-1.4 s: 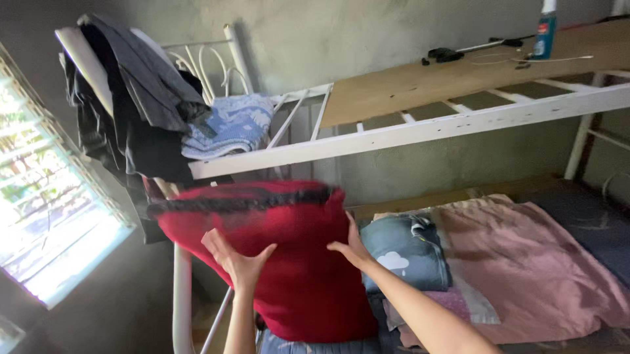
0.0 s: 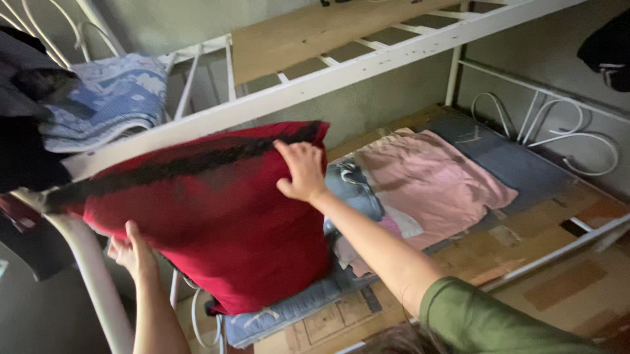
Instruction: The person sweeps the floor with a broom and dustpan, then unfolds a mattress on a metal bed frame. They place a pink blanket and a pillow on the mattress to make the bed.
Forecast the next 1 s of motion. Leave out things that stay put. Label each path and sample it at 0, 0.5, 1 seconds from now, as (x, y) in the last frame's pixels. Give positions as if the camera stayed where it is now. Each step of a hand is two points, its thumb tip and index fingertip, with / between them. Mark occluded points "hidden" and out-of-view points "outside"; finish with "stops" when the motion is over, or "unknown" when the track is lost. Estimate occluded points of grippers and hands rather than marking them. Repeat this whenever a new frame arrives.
red pillow with black trim: (222, 216) (339, 193) (371, 190)
left hand: (134, 224)/(116, 229) (311, 185)/(273, 165) (358, 187)/(344, 175)
right hand: (282, 179)/(279, 142) (395, 169)/(412, 132) (453, 169)/(469, 146)

